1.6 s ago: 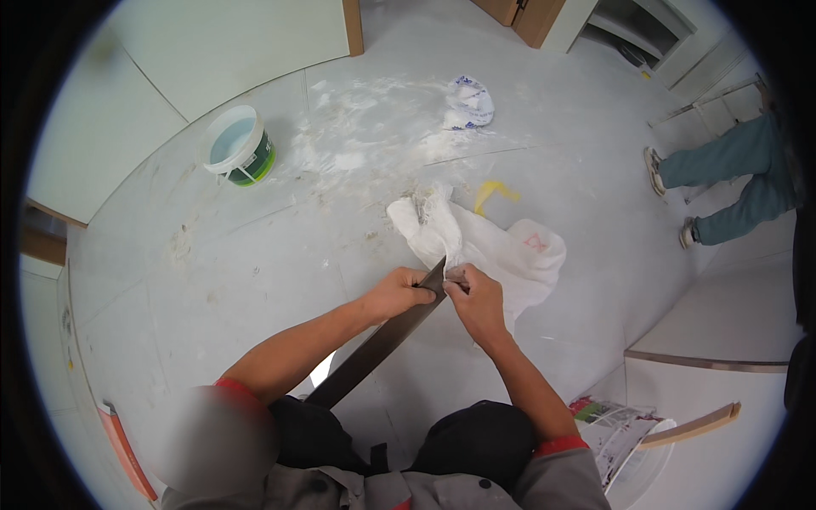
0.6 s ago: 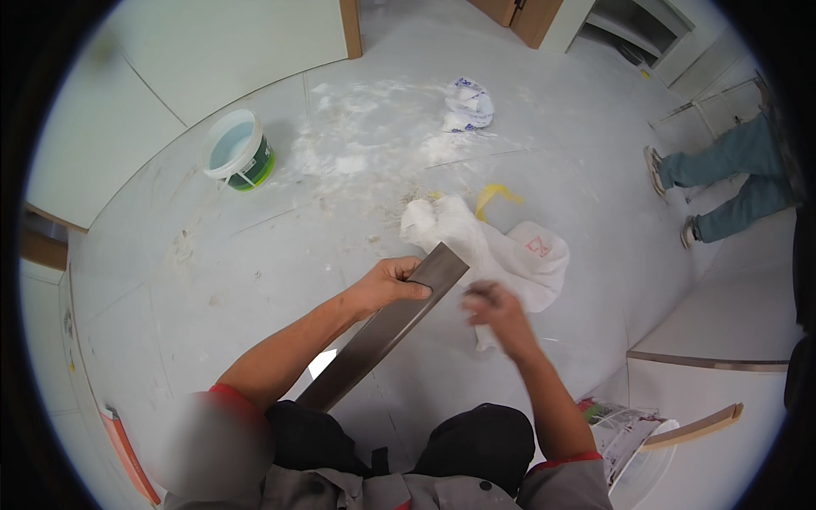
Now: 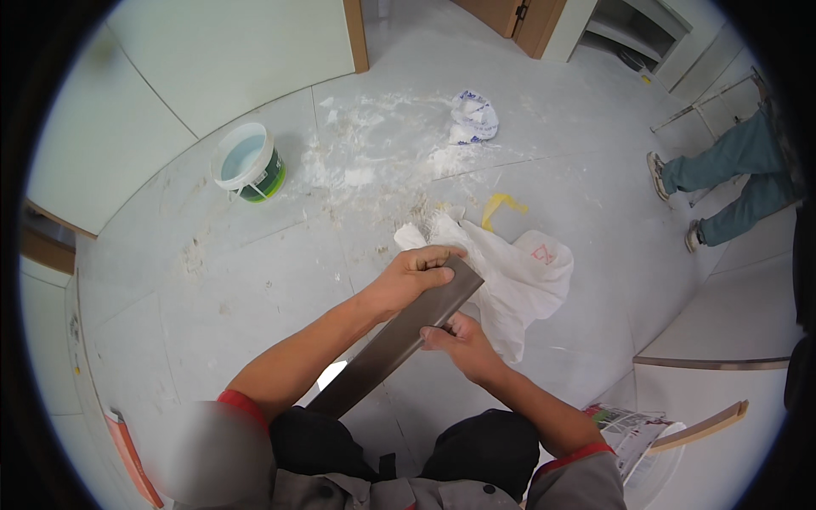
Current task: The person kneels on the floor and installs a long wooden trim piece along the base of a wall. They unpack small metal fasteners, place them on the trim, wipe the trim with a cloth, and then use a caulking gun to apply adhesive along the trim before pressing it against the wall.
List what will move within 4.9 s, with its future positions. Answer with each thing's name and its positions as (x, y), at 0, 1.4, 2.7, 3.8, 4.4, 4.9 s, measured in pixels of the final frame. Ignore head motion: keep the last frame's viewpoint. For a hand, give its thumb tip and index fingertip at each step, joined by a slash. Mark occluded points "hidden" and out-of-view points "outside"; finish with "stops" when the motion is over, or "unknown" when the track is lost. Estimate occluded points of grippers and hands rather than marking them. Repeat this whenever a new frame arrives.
long dark brown trim strip: (389, 347) (367, 342) (396, 346) (160, 293) hidden hidden
white woven sack: (504, 273) (504, 273) (502, 263) (439, 218) stops
left hand: (455, 266)/(456, 272) (448, 260)/(437, 240) (434, 252)/(423, 244) (215, 279)/(229, 269) unknown
right hand: (426, 331)/(420, 322) (402, 316)/(398, 311) (426, 338)/(419, 340) (268, 95)/(310, 66) unknown

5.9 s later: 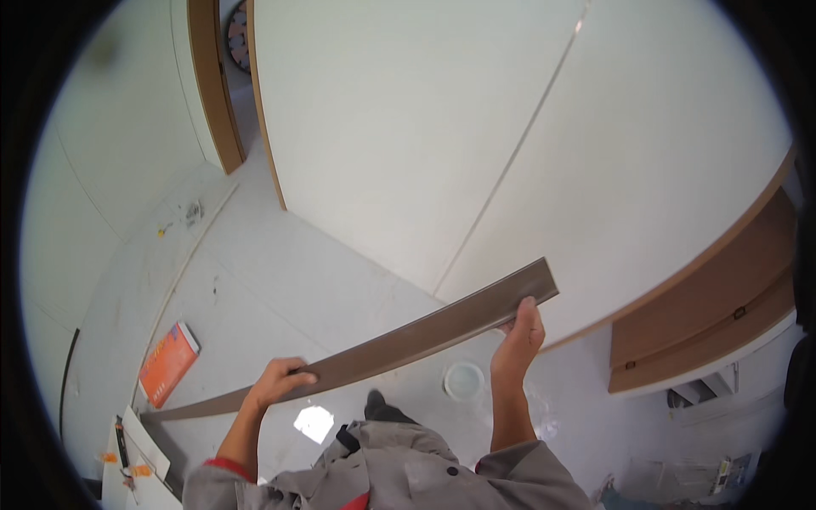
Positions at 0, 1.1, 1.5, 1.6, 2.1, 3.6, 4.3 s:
long dark brown trim strip: (344, 366) (163, 195) (122, 157) (119, 158) (116, 172) (117, 176) (119, 151)
left hand: (315, 379)/(310, 377) (147, 212)/(145, 216) (122, 155)/(120, 162) (120, 153)/(118, 160) (122, 161)/(120, 169) (119, 176)/(121, 182) (128, 145)/(130, 147)

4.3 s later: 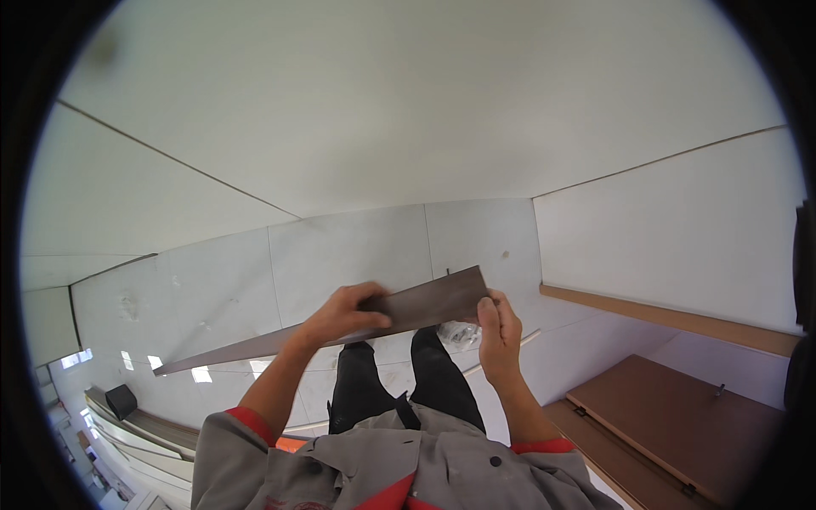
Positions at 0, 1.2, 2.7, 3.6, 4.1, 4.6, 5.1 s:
long dark brown trim strip: (331, 326) (374, 287) (387, 261) (375, 267) (371, 270) (369, 274) (381, 270)
left hand: (389, 319)/(389, 305) (441, 267)/(435, 272) (405, 254)/(401, 253) (397, 254)/(393, 254) (393, 256)/(389, 256) (407, 238)/(402, 240) (408, 243)/(399, 245)
right hand: (480, 304)/(471, 297) (445, 286)/(449, 282) (441, 234)/(446, 229) (427, 228)/(437, 215) (418, 228)/(430, 215) (412, 237)/(407, 230) (416, 241)/(410, 230)

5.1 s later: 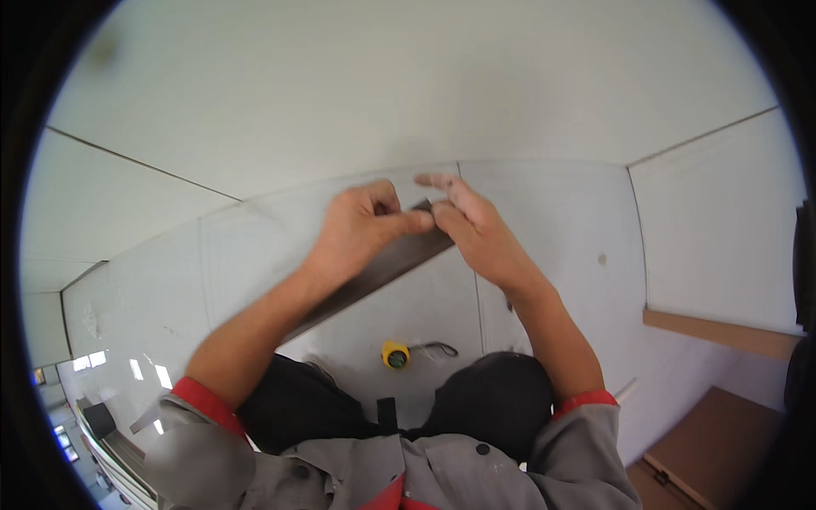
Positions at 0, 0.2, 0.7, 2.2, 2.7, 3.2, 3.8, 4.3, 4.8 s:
long dark brown trim strip: (334, 302) (345, 303) (333, 309) (320, 318) (303, 312) (297, 305) (344, 285) (410, 278) (395, 294)
small dark trim connector: (509, 303) (509, 303) (505, 309) (461, 225) (455, 220) (460, 213) (465, 210) (585, 185) (603, 182)
left hand: (417, 222)/(389, 228) (430, 252)/(419, 248) (410, 257)/(410, 256) (417, 256)/(415, 248) (413, 250)/(411, 240) (412, 242)/(408, 232) (405, 257)/(405, 237) (275, 349)/(274, 346) (309, 340)/(308, 336)
right hand: (441, 212)/(422, 185) (469, 219)/(453, 197) (501, 302)/(509, 299) (472, 216)/(469, 195) (466, 217)/(462, 198) (471, 228)/(477, 192) (449, 230)/(443, 227) (573, 203)/(565, 205) (477, 239)/(484, 246)

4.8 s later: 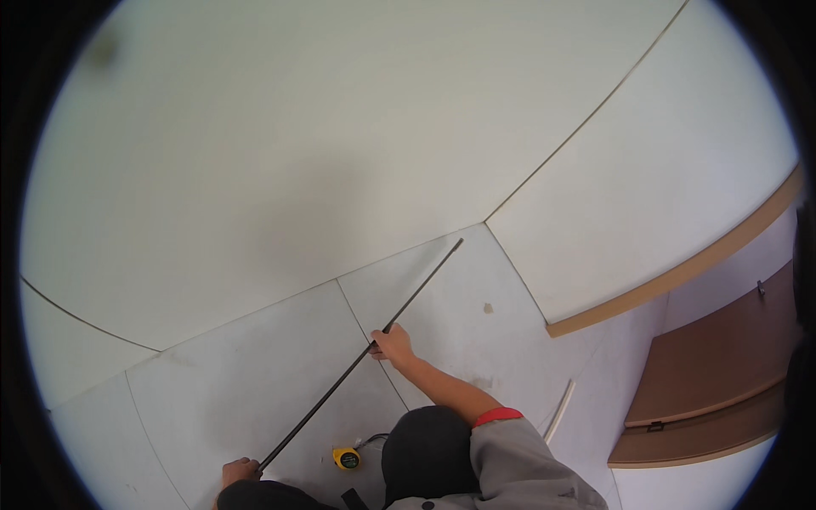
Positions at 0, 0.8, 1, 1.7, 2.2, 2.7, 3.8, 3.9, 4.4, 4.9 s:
long dark brown trim strip: (319, 405) (304, 404) (299, 387) (279, 356) (292, 340) (265, 351) (251, 353) (248, 331) (220, 348) (220, 348)
small dark trim connector: (460, 241) (481, 233) (485, 228) (490, 221) hidden hidden hidden hidden hidden hidden
left hand: (259, 474)/(256, 471) (195, 482)/(193, 483) (182, 460)/(181, 461) (166, 422)/(168, 424) (181, 396)/(181, 396) (188, 388)/(191, 386) (185, 384)/(176, 381) (189, 361)/(179, 357) (201, 360)/(185, 364) outside
right hand: (371, 332)/(379, 336) (411, 295)/(413, 301) (413, 282)/(416, 290) (407, 267)/(406, 275) (408, 292)/(415, 292) (393, 287)/(390, 288) (382, 290)/(379, 289) (399, 283)/(395, 281) (396, 291)/(398, 285) (444, 497)/(430, 483)

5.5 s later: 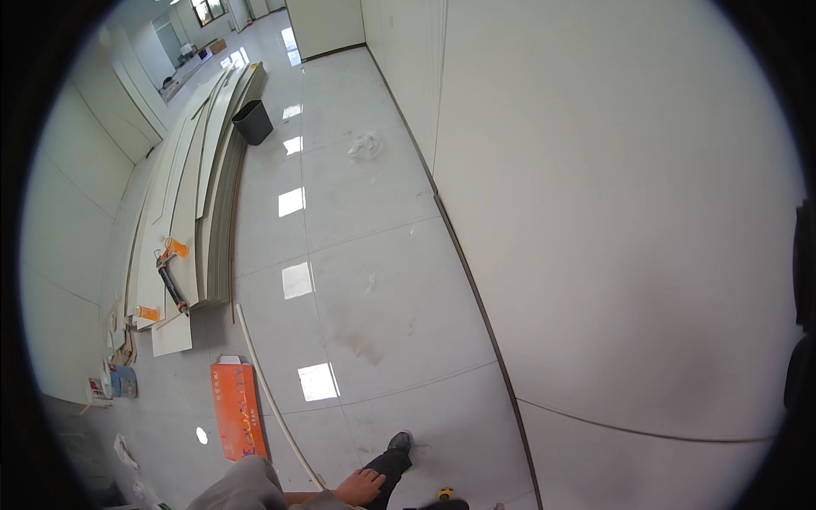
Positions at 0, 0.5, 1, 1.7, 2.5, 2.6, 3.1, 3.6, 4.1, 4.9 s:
long dark brown trim strip: (505, 376) (505, 376) (459, 231) (446, 213) (446, 215) (445, 215) (446, 216) (447, 228) (449, 267) (429, 242)
left hand: (379, 492)/(384, 477) (356, 357)/(357, 345) (388, 199)/(390, 195) (433, 203)/(435, 200) (435, 205)/(438, 199) (435, 205)/(438, 199) (436, 206)/(438, 201) (423, 197)/(421, 200) (406, 200)/(405, 201) (408, 215)/(407, 214)
right hand: outside (497, 424)/(504, 417) (477, 276)/(486, 273) (450, 234)/(455, 229) (451, 238)/(455, 233) (451, 237)/(455, 233) (451, 237)/(455, 234) (442, 240)/(443, 241) (444, 287)/(452, 285) (446, 298)/(452, 298)

